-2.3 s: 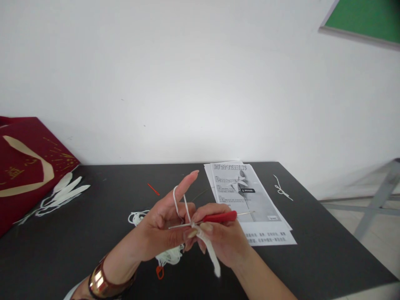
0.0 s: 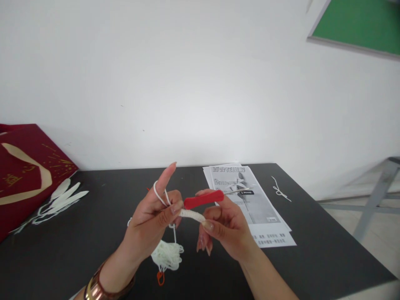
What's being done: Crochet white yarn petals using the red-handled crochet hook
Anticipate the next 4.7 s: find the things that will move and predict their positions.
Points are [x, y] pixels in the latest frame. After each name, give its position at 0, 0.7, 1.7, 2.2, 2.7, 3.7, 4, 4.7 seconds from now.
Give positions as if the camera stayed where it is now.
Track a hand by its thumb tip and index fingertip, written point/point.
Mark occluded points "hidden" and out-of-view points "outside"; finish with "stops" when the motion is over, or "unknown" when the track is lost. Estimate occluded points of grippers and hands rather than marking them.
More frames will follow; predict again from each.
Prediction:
red-handled crochet hook: [204, 199] [200, 191] [198, 187] stops
white crocheted petal strip: [195, 216] [195, 209] stops
left hand: [178, 200]/[172, 165] [177, 198]/[166, 163] [177, 195]/[162, 162] stops
right hand: [204, 223]/[197, 196] [208, 211]/[191, 214] [204, 222]/[201, 204] [206, 225]/[204, 203] [207, 224]/[205, 203] [209, 221]/[204, 204] [208, 220]/[204, 206] [208, 216]/[206, 209]

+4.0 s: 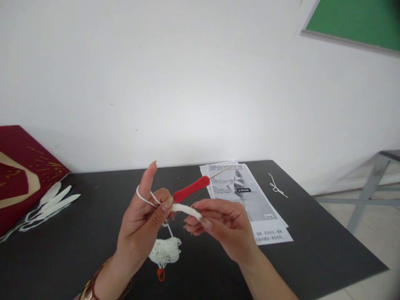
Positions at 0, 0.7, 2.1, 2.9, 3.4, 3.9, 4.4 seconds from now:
right hand: [200, 223]/[196, 207] [201, 217]/[199, 210] [191, 212]/[190, 211] stops

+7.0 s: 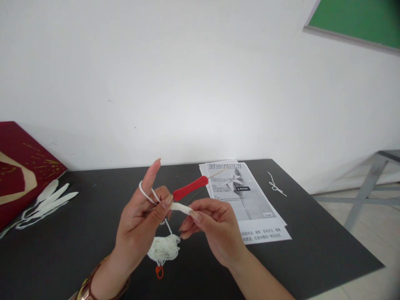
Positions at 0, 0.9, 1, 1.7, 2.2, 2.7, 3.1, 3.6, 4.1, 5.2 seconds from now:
red-handled crochet hook: [191, 187] [193, 190] [193, 190] [195, 192] [197, 194] [198, 194] [199, 195] [200, 197] [200, 197] [226, 195]
white crocheted petal strip: [187, 210] [187, 211] [187, 211] [187, 212] [185, 212] [185, 213] [184, 213] [184, 214] [184, 214] [196, 223]
left hand: [168, 195]/[155, 161] [170, 197]/[159, 163] [170, 198]/[160, 163] [171, 200]/[162, 164] [173, 199]/[165, 165] [173, 201]/[166, 166] [174, 202]/[167, 166] [175, 204]/[167, 168] [176, 205]/[172, 167] [187, 212]/[184, 173]
right hand: [192, 213]/[189, 209] [190, 211]/[187, 211] [189, 212]/[186, 210] [187, 211]/[185, 211] [187, 212]/[185, 212] [186, 212]/[183, 212] [184, 213]/[182, 214] [184, 214]/[181, 214] [182, 215]/[180, 212] [225, 184]/[216, 195]

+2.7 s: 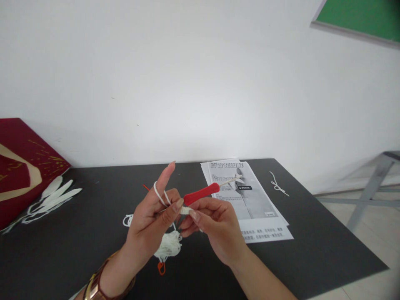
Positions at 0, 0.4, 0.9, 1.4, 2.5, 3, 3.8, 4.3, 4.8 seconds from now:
red-handled crochet hook: [202, 193] [203, 194] [204, 196] [204, 196] [230, 195] [213, 196] [222, 210] stops
white crocheted petal strip: [189, 212] [188, 212] [188, 213] [188, 213] [200, 221] [200, 217] stops
left hand: [177, 199]/[170, 164] [177, 200]/[171, 165] [178, 202]/[171, 166] [180, 203]/[176, 166] [190, 210]/[188, 171] [191, 203]/[185, 167] [182, 200]/[179, 166] [183, 202]/[179, 167] [171, 189]/[173, 163]
right hand: [190, 211]/[187, 210] [188, 212]/[186, 212] [188, 213]/[185, 212] [186, 214]/[184, 211] [230, 183]/[220, 194] [202, 193]/[193, 198] [196, 211]/[193, 215] [191, 212]/[192, 216] [192, 212]/[193, 215]

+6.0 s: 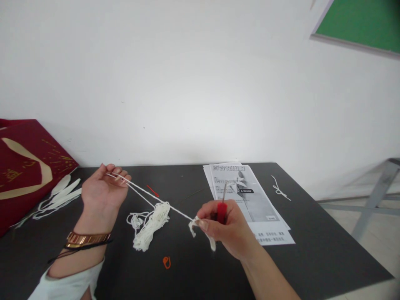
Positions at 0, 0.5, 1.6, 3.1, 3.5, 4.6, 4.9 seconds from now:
red-handled crochet hook: [222, 212] [224, 213] [219, 213] [238, 215] [237, 217] [213, 201] [216, 200]
white crocheted petal strip: [205, 229] [207, 229] [200, 227] [198, 225] [199, 224] [198, 212] [204, 214]
bundle of white yarn: [151, 226] [148, 224] [134, 217] stops
left hand: [110, 165]/[109, 169] [105, 165]/[101, 171] [205, 221]/[213, 206] [194, 217]/[199, 215] [194, 214]/[199, 214] [190, 204]/[188, 213] [183, 206]/[179, 213]
right hand: [195, 226]/[197, 224] [196, 226]/[198, 225] [190, 220]/[191, 221] [249, 206]/[226, 216] [244, 210]/[223, 216] [192, 203]/[191, 202] [198, 204]/[195, 204]

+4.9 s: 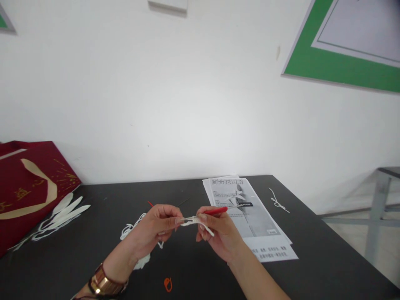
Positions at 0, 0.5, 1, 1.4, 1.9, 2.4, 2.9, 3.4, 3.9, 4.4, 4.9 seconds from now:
red-handled crochet hook: [214, 211] [224, 208] [221, 214] [220, 221] [224, 220] [218, 220] [210, 219] [198, 200] [199, 201] [197, 198] [193, 195]
white crocheted petal strip: [204, 225] [213, 222] [207, 228] [207, 237] [211, 237] [204, 238] [199, 237] [192, 215] [192, 217] [192, 217] [188, 213]
bundle of white yarn: [134, 236] [140, 241] [138, 234] stops
left hand: [185, 218]/[181, 225] [127, 203]/[123, 211] [187, 224]/[185, 236] [178, 224]/[172, 229] [165, 226]/[163, 228] [170, 230]/[192, 221] [196, 231]/[194, 245] [184, 211]/[188, 219] [185, 213]/[190, 218] [185, 211]/[185, 222] [180, 207]/[182, 216]
right hand: [198, 214]/[196, 216] [209, 211]/[208, 216] [201, 219]/[199, 220] [203, 228]/[199, 229] [206, 230]/[204, 230] [197, 230]/[195, 228] [190, 228]/[186, 224] [193, 219]/[193, 228] [192, 223]/[189, 225] [196, 222]/[196, 229] [206, 204]/[202, 216]

